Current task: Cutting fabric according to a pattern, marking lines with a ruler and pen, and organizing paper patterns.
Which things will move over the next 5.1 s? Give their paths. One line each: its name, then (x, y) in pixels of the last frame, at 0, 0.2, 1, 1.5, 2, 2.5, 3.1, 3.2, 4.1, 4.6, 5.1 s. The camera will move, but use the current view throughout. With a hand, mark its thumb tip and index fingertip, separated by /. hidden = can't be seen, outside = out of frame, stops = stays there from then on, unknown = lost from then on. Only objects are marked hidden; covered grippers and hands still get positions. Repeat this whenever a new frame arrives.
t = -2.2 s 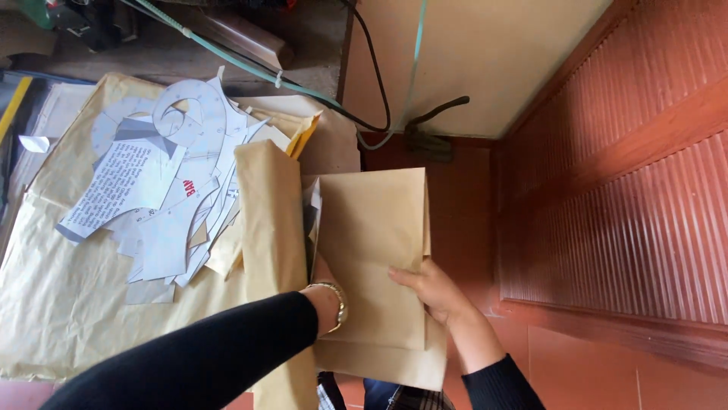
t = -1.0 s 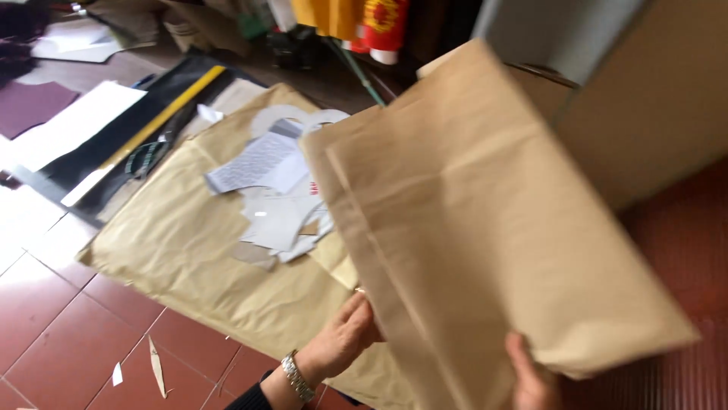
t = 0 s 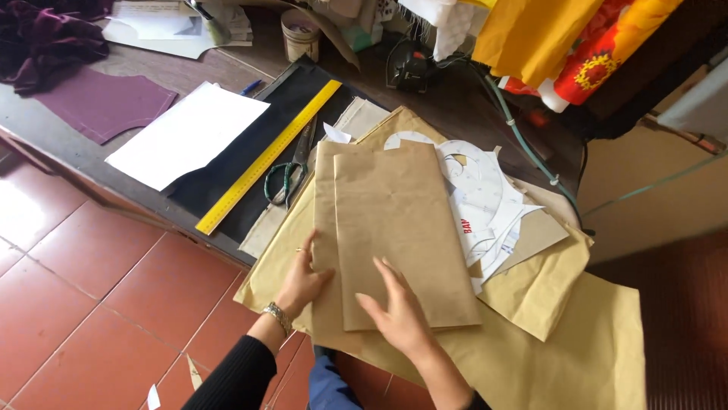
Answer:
folded brown paper pattern bundle: (328, 233) (330, 236) (336, 217) (335, 217) (335, 217) (335, 217) (337, 212) (337, 214) (335, 219) (341, 212) (353, 211)
large folded brown pattern sheet with inserts: (400, 233) (400, 230) (504, 218) (514, 243) (508, 244) (502, 220) stops
left hand: (333, 269)/(318, 230) (333, 268)/(332, 226) (275, 225)/(287, 204) (297, 227)/(293, 198) (317, 260)/(310, 204) (311, 262)/(309, 204) (272, 207)/(291, 196) (264, 204)/(282, 196) (256, 210)/(263, 196) (254, 197)/(269, 202) (278, 213)/(290, 198)
right hand: (361, 298)/(375, 262) (341, 289)/(353, 242) (559, 292)/(566, 270) (573, 311)/(582, 292) (591, 326)/(597, 314) (558, 279)/(557, 272) (391, 234)/(383, 222) (396, 226)/(394, 209) (416, 189)/(413, 184) (432, 190)/(424, 186) (483, 236)/(480, 230)

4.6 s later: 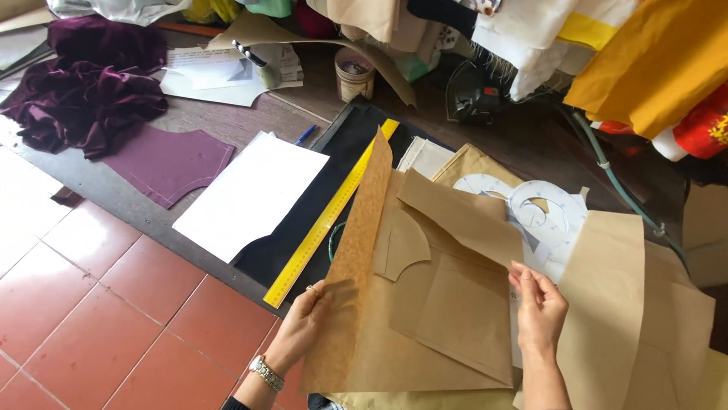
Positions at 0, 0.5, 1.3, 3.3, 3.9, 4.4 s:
folded brown paper pattern bundle: (415, 285) (431, 287) (169, 94) stops
large folded brown pattern sheet with inserts: (626, 319) (626, 319) (627, 346) outside (12, 65) (13, 47)
long brown paper bodice pattern: hidden hidden hidden outside outside (36, 21)
left hand: (331, 292)/(346, 295) (359, 314)/(368, 287) (542, 345)/(527, 317) unknown
right hand: (527, 273)/(517, 266) (592, 328)/(587, 318) outside outside outside/(6, 4) (36, 22)/(73, 19)

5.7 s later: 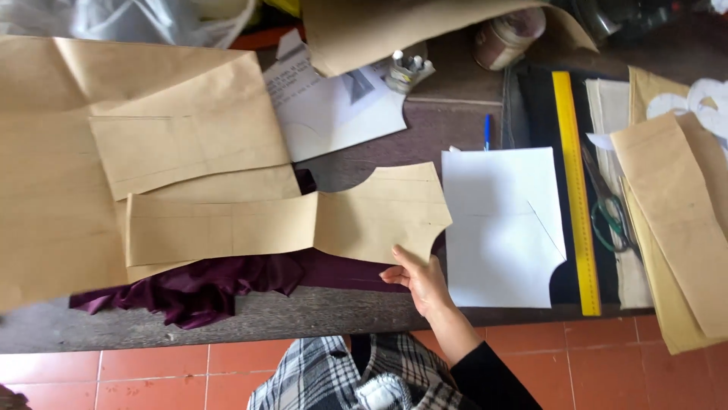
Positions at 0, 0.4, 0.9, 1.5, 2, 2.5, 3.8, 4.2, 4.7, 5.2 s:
large folded brown pattern sheet with inserts: (108, 159) (214, 158) stops
long brown paper bodice pattern: (301, 222) (304, 225) (302, 242) (308, 243) (307, 241) (305, 253) stops
left hand: (75, 337)/(37, 297) (313, 279)/(335, 230) (324, 265)/(346, 245) (316, 278)/(357, 245) (362, 221)/(358, 192) (366, 217)/(352, 215) (372, 219)/(357, 222) stops
right hand: (391, 251)/(395, 256) (395, 250)/(395, 252) (409, 261)/(406, 264) (428, 261)/(435, 273) (434, 267)/(426, 269) (452, 273)/(445, 268) (447, 274)/(442, 242) stops

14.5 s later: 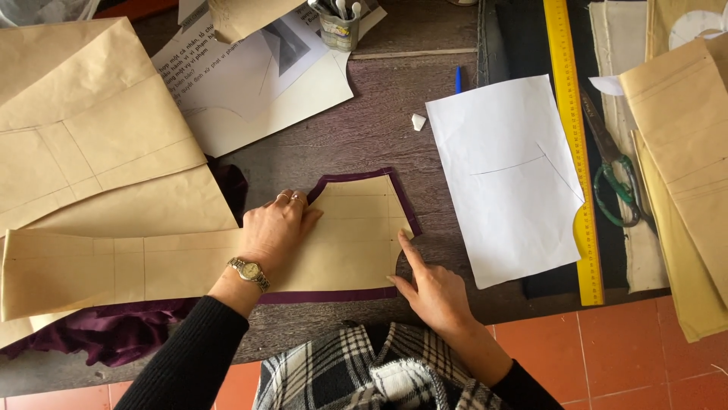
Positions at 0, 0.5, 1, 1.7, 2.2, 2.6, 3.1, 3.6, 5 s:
left hand: (315, 217)/(299, 214) (321, 211)/(326, 211) (345, 244)/(339, 208) (346, 257)/(349, 220) (296, 265)/(304, 225) (289, 264)/(291, 221) (286, 262)/(289, 221) (287, 264)/(285, 225) (275, 253)/(273, 215)

